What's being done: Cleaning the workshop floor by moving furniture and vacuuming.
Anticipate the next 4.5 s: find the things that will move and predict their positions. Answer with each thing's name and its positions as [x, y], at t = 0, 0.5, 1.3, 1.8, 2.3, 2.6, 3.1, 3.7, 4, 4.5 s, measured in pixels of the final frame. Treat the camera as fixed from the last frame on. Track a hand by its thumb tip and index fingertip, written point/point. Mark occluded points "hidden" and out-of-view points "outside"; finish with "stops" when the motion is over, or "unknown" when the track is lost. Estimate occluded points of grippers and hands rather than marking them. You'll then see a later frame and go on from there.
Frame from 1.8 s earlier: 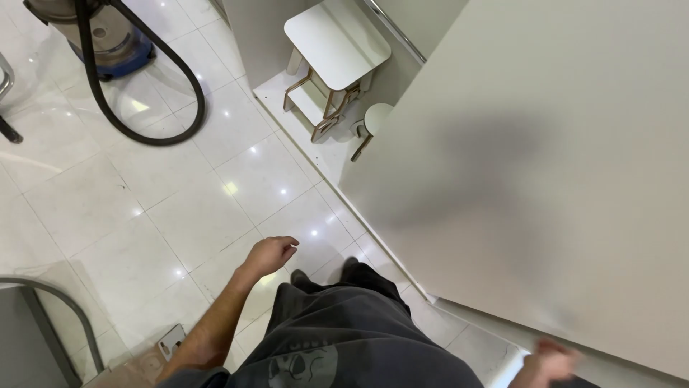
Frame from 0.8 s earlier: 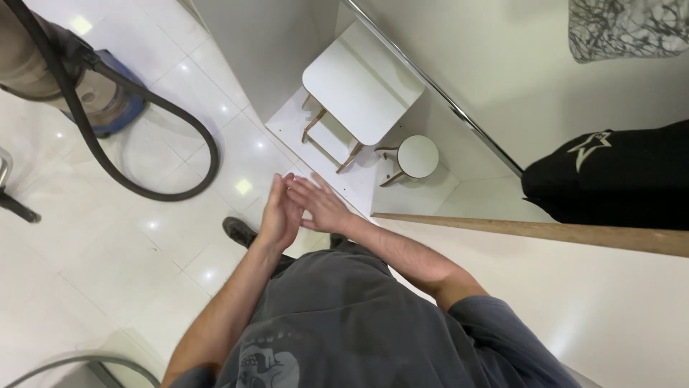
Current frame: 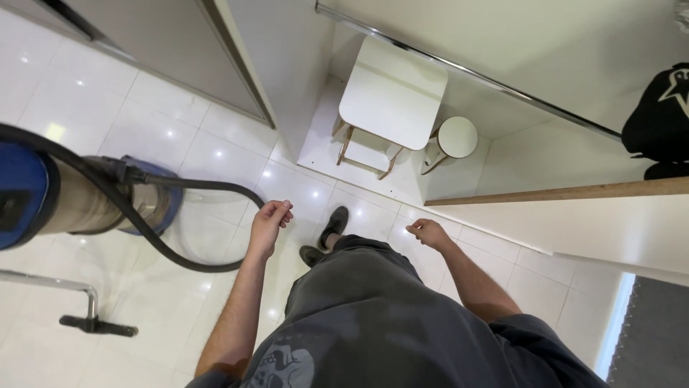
small white square table: [393, 94] [393, 94] [393, 94] [395, 95] [380, 171] [328, 246] [278, 335] [285, 361] [288, 363] [297, 339]
left hand: [287, 204]/[290, 207] [331, 154]/[327, 158] [354, 88]/[337, 90] [355, 94]/[344, 98] [335, 193]/[326, 194] [304, 287]/[302, 290] [284, 374]/[288, 379] outside [310, 384]/outside [329, 243]/[318, 245]
right hand: [408, 227]/[414, 230] [403, 212]/[406, 216] [426, 106]/[437, 113] [429, 107]/[434, 115] [422, 173]/[428, 175] [360, 224]/[367, 216] [284, 305]/[290, 293] [284, 335]/[290, 322] [293, 323]/[299, 311] [385, 143]/[391, 133]

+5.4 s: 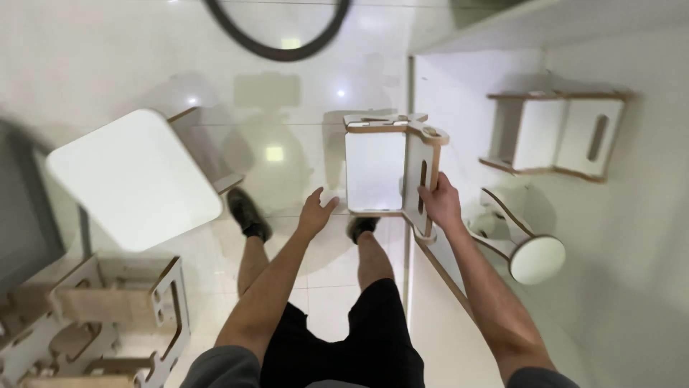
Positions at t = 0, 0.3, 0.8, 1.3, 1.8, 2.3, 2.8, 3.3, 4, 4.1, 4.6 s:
small white wooden chair: [393, 172] [201, 203] [112, 200] [129, 205] stops
small white wooden chair: [560, 135] [560, 135] [560, 135] [560, 135] [560, 135] [556, 123] [531, 131] [320, 168] [253, 158] [253, 159] [262, 157]
left hand: [337, 201]/[324, 194] [154, 220]/[146, 221] [77, 216]/[73, 221] [54, 200]/[26, 205] [387, 150]/[376, 135] [449, 189]/[441, 181] [411, 195]/[399, 192] [288, 211]/[277, 200] [231, 232]/[226, 217] [242, 228]/[236, 212] [332, 200]/[321, 186]
right hand: [419, 188]/[428, 183] [223, 219]/[235, 206] [93, 211]/[109, 201] [126, 203]/[157, 178] [537, 151]/[551, 150] [577, 139]/[610, 130] [555, 147]/[565, 142] [359, 167]/[366, 155] [273, 165]/[277, 153] [271, 165]/[277, 153] [414, 184]/[420, 186]

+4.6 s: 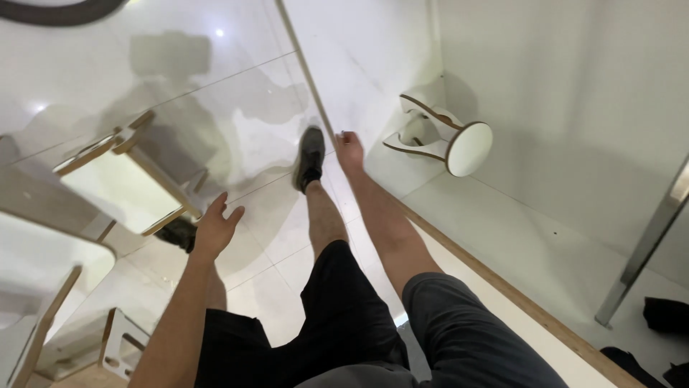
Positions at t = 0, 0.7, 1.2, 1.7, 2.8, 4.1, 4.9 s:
round white stool: [454, 142] [453, 138] [329, 148] outside outside stops
left hand: [245, 205]/[226, 191] [357, 189]/[342, 177] [332, 218]/[311, 196] outside outside outside outside
right hand: [330, 136]/[338, 135] [466, 141]/[465, 144] [365, 166]/[352, 153] outside outside [109, 180]/[123, 144] [160, 171]/[179, 142]

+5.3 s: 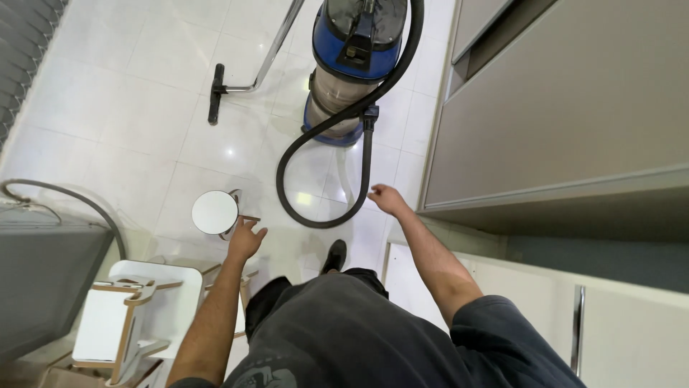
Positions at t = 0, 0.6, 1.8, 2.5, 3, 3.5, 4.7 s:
chrome vacuum wand with floor nozzle and hose: [278, 41] [278, 41] outside outside [296, 12] hidden [364, 262]
left hand: [266, 231]/[254, 225] [277, 144]/[269, 141] [376, 35]/[366, 51] [379, 31]/[361, 43] [379, 28]/[364, 44] [382, 18]/[365, 43] [374, 263]/[368, 267]
right hand: [368, 196]/[371, 193] [349, 48]/[350, 18] outside outside outside unknown

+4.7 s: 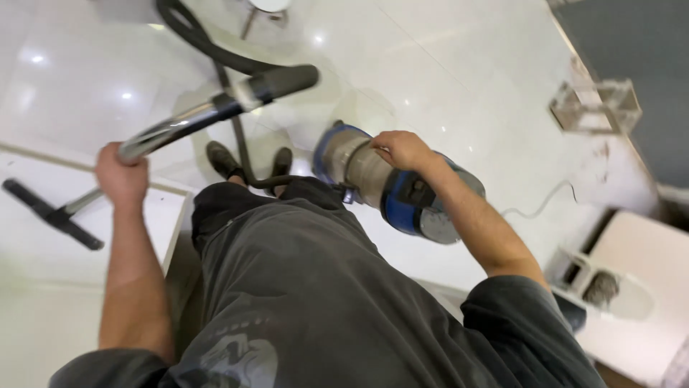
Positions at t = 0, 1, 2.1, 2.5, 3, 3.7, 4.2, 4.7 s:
chrome vacuum wand with floor nozzle and hose: [145, 143] [145, 132] outside outside [77, 222] [142, 234] [115, 187] [102, 105]
left hand: [143, 158]/[136, 147] [151, 142]/[140, 129] outside outside [111, 197]/[103, 192] [154, 215]/[151, 212] [146, 155]/[128, 157] [122, 73]/[108, 76]
right hand: [375, 147]/[373, 143] [408, 190]/[406, 164] [15, 181]/[18, 162] [53, 206]/[56, 188] [174, 183]/[171, 168] [211, 185]/[203, 171] [172, 121]/[162, 98] outside

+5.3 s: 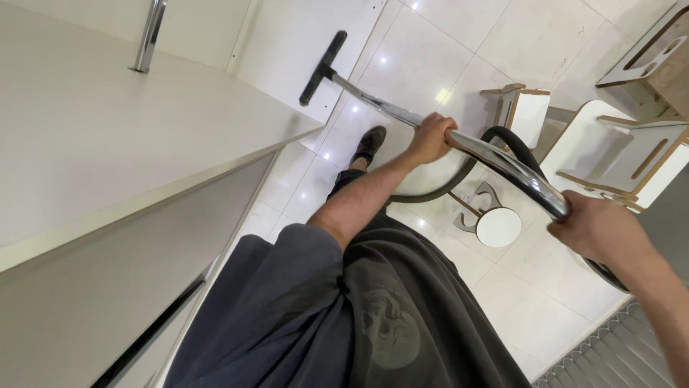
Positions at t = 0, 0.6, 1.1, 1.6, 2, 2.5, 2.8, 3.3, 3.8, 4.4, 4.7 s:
chrome vacuum wand with floor nozzle and hose: [441, 133] [344, 106] [404, 131] [470, 150] [432, 138] [404, 66] [408, 70] outside outside [402, 15] outside
left hand: [454, 143]/[453, 136] [356, 117]/[359, 107] [416, 141]/[419, 132] [473, 155]/[483, 148] [444, 145]/[448, 142] [406, 82]/[412, 77] [412, 88]/[418, 87] [394, 4]/[400, 7] [377, 27]/[381, 25] [405, 34]/[406, 27] outside
right hand: [556, 226]/[564, 222] [418, 188]/[423, 179] [507, 220]/[513, 208] [621, 242]/[630, 238] [508, 250]/[521, 239] [429, 171]/[442, 169] [441, 175]/[452, 176] [393, 68]/[401, 75] [403, 102]/[411, 103] [491, 86]/[496, 77] outside

